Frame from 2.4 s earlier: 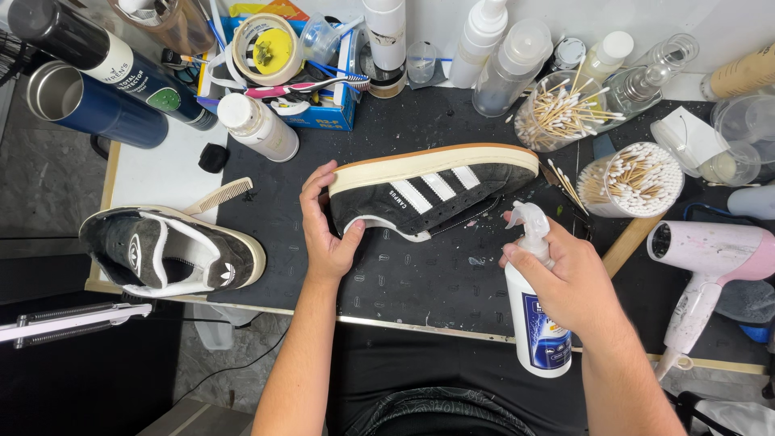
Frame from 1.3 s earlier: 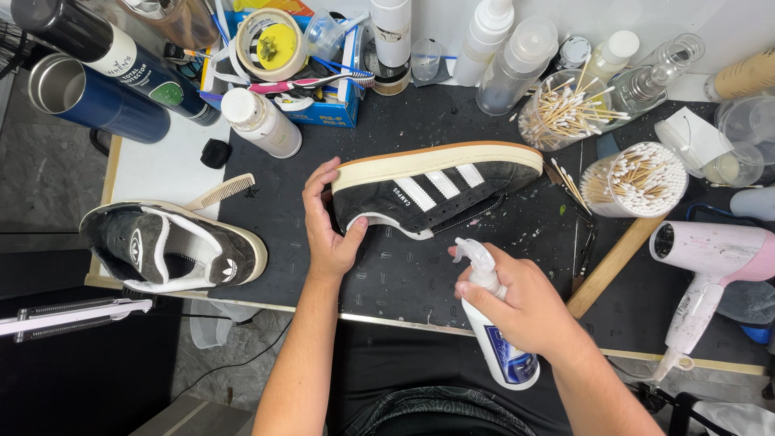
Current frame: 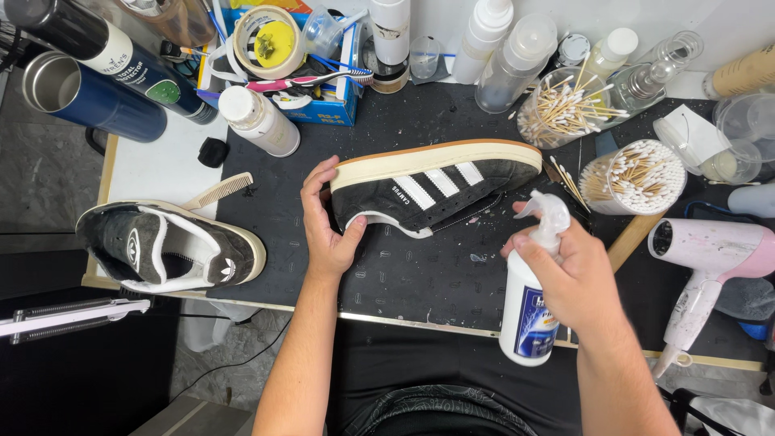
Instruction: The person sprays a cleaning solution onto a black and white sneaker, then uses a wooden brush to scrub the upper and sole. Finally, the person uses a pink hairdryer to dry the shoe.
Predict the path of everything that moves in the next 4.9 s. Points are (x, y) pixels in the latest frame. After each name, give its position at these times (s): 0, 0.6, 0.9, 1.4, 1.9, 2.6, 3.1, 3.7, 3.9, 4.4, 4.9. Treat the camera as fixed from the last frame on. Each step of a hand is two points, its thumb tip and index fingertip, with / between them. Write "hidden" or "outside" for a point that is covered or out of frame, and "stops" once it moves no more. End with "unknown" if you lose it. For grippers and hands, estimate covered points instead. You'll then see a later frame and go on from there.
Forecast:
white spray bottle with blue label: (532, 285) (535, 276) (524, 277) (512, 274) (496, 276) (478, 286) (470, 292) (451, 291) (449, 291) (466, 284) (554, 278)
left hand: (366, 213)/(332, 170) (366, 212)/(332, 169) (366, 213)/(333, 170) (366, 212)/(332, 171) (366, 213)/(332, 172) (366, 213)/(332, 172) (362, 222)/(333, 173) (338, 222)/(321, 168) (331, 221)/(317, 169) (322, 214)/(316, 170) (343, 214)/(327, 172)
right hand: (520, 242)/(515, 216) (513, 233)/(508, 210) (498, 241)/(495, 225) (477, 238)/(476, 211) (456, 249)/(457, 212) (432, 267)/(429, 235) (419, 278)/(419, 242) (394, 269)/(401, 238) (391, 269)/(400, 240) (434, 253)/(427, 224) (540, 229)/(535, 206)

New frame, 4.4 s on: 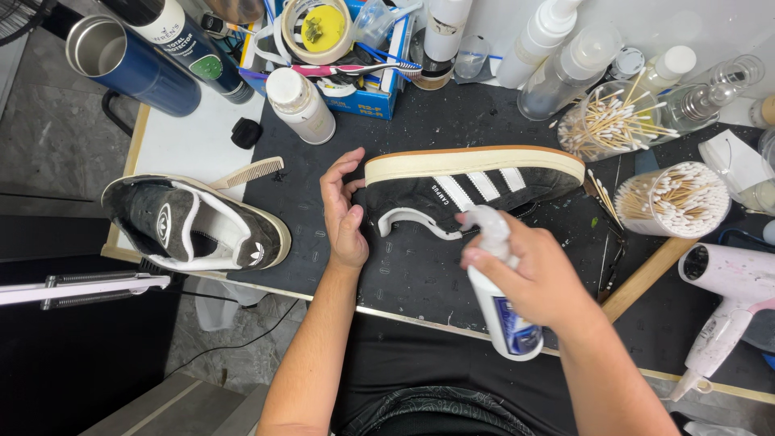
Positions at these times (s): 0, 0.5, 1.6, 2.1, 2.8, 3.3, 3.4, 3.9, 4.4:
white spray bottle with blue label: (501, 291) (587, 293) (585, 295) (588, 290) (577, 299) (578, 286) (577, 283) (570, 283) (583, 301)
left hand: (358, 206)/(352, 160) (379, 208)/(364, 164) (387, 206)/(368, 162) (387, 206)/(368, 162) (388, 207)/(369, 163) (387, 207)/(368, 163) stops
right hand: (472, 256)/(464, 226) (578, 242)/(573, 218) (574, 244)/(565, 220) (581, 237)/(571, 215) (560, 254)/(554, 227) (569, 243)/(563, 217) (568, 240)/(563, 213) (553, 242)/(549, 213) (555, 258)/(548, 235)

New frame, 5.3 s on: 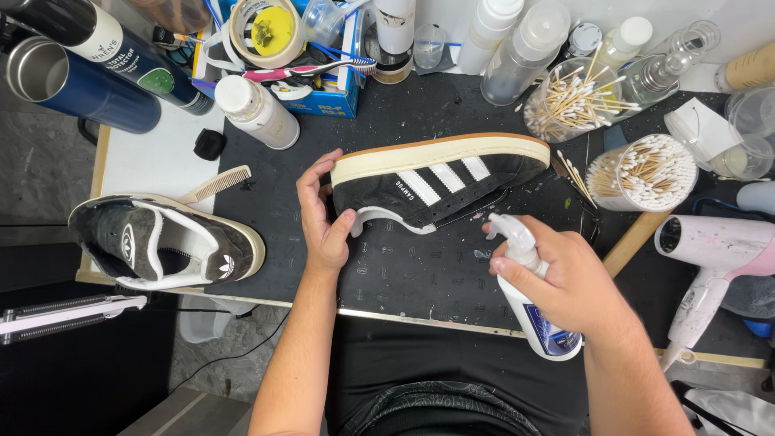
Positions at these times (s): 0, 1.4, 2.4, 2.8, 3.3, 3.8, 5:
black sneaker with white stripes: (436, 180) (411, 260) (433, 234) (439, 227) (422, 209) (427, 199) (423, 198)
white spray bottle with blue label: (534, 293) (558, 301) (524, 269) (549, 262) (567, 265) (569, 288) (565, 312)
left hand: (354, 208)/(329, 161) (424, 184)/(490, 174) (453, 154)/(436, 137) (453, 314)/(430, 259) (375, 286)/(365, 210) (380, 249)/(345, 155) (378, 246)/(353, 149)
right hand: (495, 263)/(490, 233) (537, 271)/(522, 234) (523, 211)/(504, 196) (578, 206)/(553, 191) (596, 220)/(574, 215) (585, 239)/(556, 222) (548, 266)/(531, 249)

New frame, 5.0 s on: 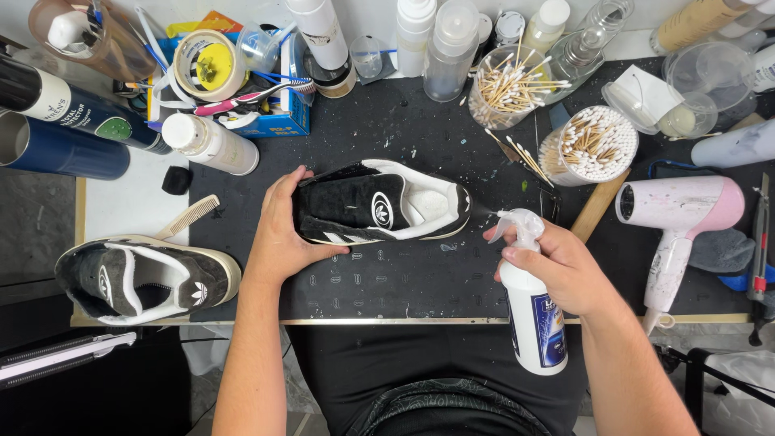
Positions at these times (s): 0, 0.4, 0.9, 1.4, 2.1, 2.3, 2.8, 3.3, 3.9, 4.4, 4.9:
black sneaker with white stripes: (381, 203) (382, 203) (383, 203) (383, 203) (382, 172) (380, 170) (376, 173) (376, 171) (372, 167) (375, 174) (380, 185)
white spray bottle with blue label: (530, 297) (526, 297) (525, 302) (526, 299) (515, 280) (505, 253) (473, 241) (448, 258) (424, 271) (458, 240) (546, 167)
left hand: (346, 256)/(304, 167) (346, 254)/(304, 165) (346, 253)/(306, 166) (347, 254)/(307, 167) (358, 244)/(305, 171) (357, 242)/(306, 184) (356, 247)/(306, 188) (357, 243)/(298, 182) (359, 239)/(299, 184) (384, 246)/(298, 192) (368, 259)/(302, 198)
right hand: (507, 254)/(492, 239) (503, 252)/(491, 238) (497, 255)/(484, 245) (505, 252)/(493, 240) (493, 247)/(495, 222) (479, 227)/(481, 193) (438, 212)/(432, 179) (402, 243)/(392, 201) (372, 265)/(359, 222) (438, 231)/(445, 171) (536, 166)/(609, 117)

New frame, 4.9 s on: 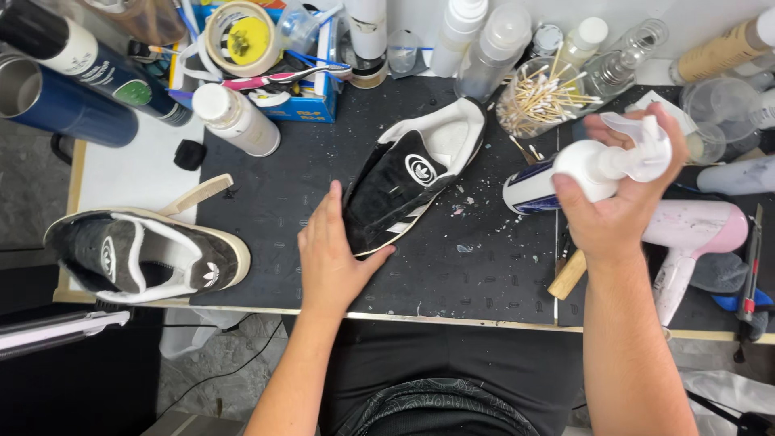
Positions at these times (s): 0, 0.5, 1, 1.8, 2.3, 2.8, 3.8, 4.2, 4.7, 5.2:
black sneaker with white stripes: (412, 177) (402, 182) (394, 173) (399, 177) (396, 176) (398, 180) (397, 175) (395, 174) (394, 169) (399, 168)
wooden brush: (569, 274) (600, 255) (488, 304) (392, 246) (441, 185) (400, 250) (519, 264) stops
left hand: (391, 251)/(333, 183) (375, 258)/(313, 188) (369, 255)/(309, 180) (379, 262)/(329, 182) (374, 258)/(333, 183) (376, 266)/(331, 185) (380, 265)/(344, 200) (383, 261)/(343, 201) (383, 256)/(339, 197) (384, 258)/(343, 187)
right hand: (579, 170)/(656, 129) (582, 270)/(619, 236) (510, 334)/(496, 289) (412, 253)/(413, 232) (443, 213)/(447, 188) (411, 263)/(409, 238) (485, 264)/(496, 228) (407, 262)/(397, 206) (417, 250)/(427, 221) (404, 250)/(440, 179)

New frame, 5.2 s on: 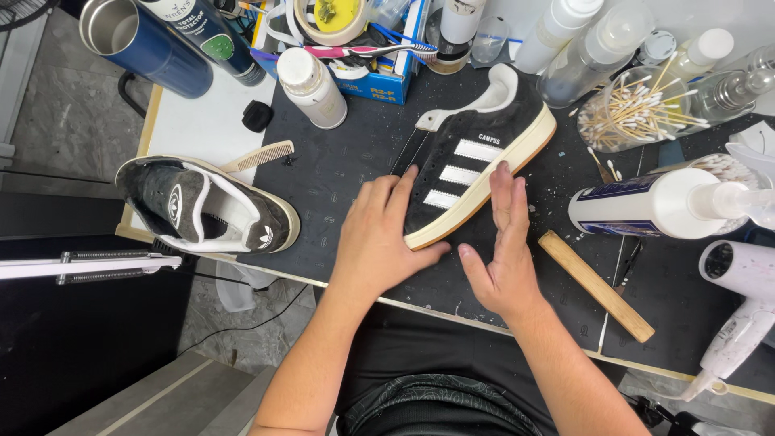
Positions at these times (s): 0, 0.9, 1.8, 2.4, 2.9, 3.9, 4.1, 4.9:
black sneaker with white stripes: (476, 160) (450, 164) (490, 152) (490, 152) (490, 152) (490, 152) (472, 146) (476, 228)
white spray bottle with blue label: (672, 202) (672, 202) (672, 202) (661, 176) (749, 243) (761, 264) stops
wooden brush: (596, 286) (624, 266) (650, 271) stops
pink hair dryer: (747, 288) (747, 288) (747, 288) (758, 261) outside (597, 281) (562, 279) (609, 243)
left hand: (440, 250)/(411, 171) (506, 176)/(430, 92) (500, 206)/(504, 194) (682, 223)/(670, 148) outside (517, 201)/(502, 144) (474, 204)/(421, 101) (461, 240)/(420, 182)
right hand: (463, 246)/(522, 178) (616, 280)/(613, 268) (738, 313)/outside (716, 308)/outside outside (619, 342)/(619, 307) (583, 326)/(582, 295) (589, 280)/(593, 265)

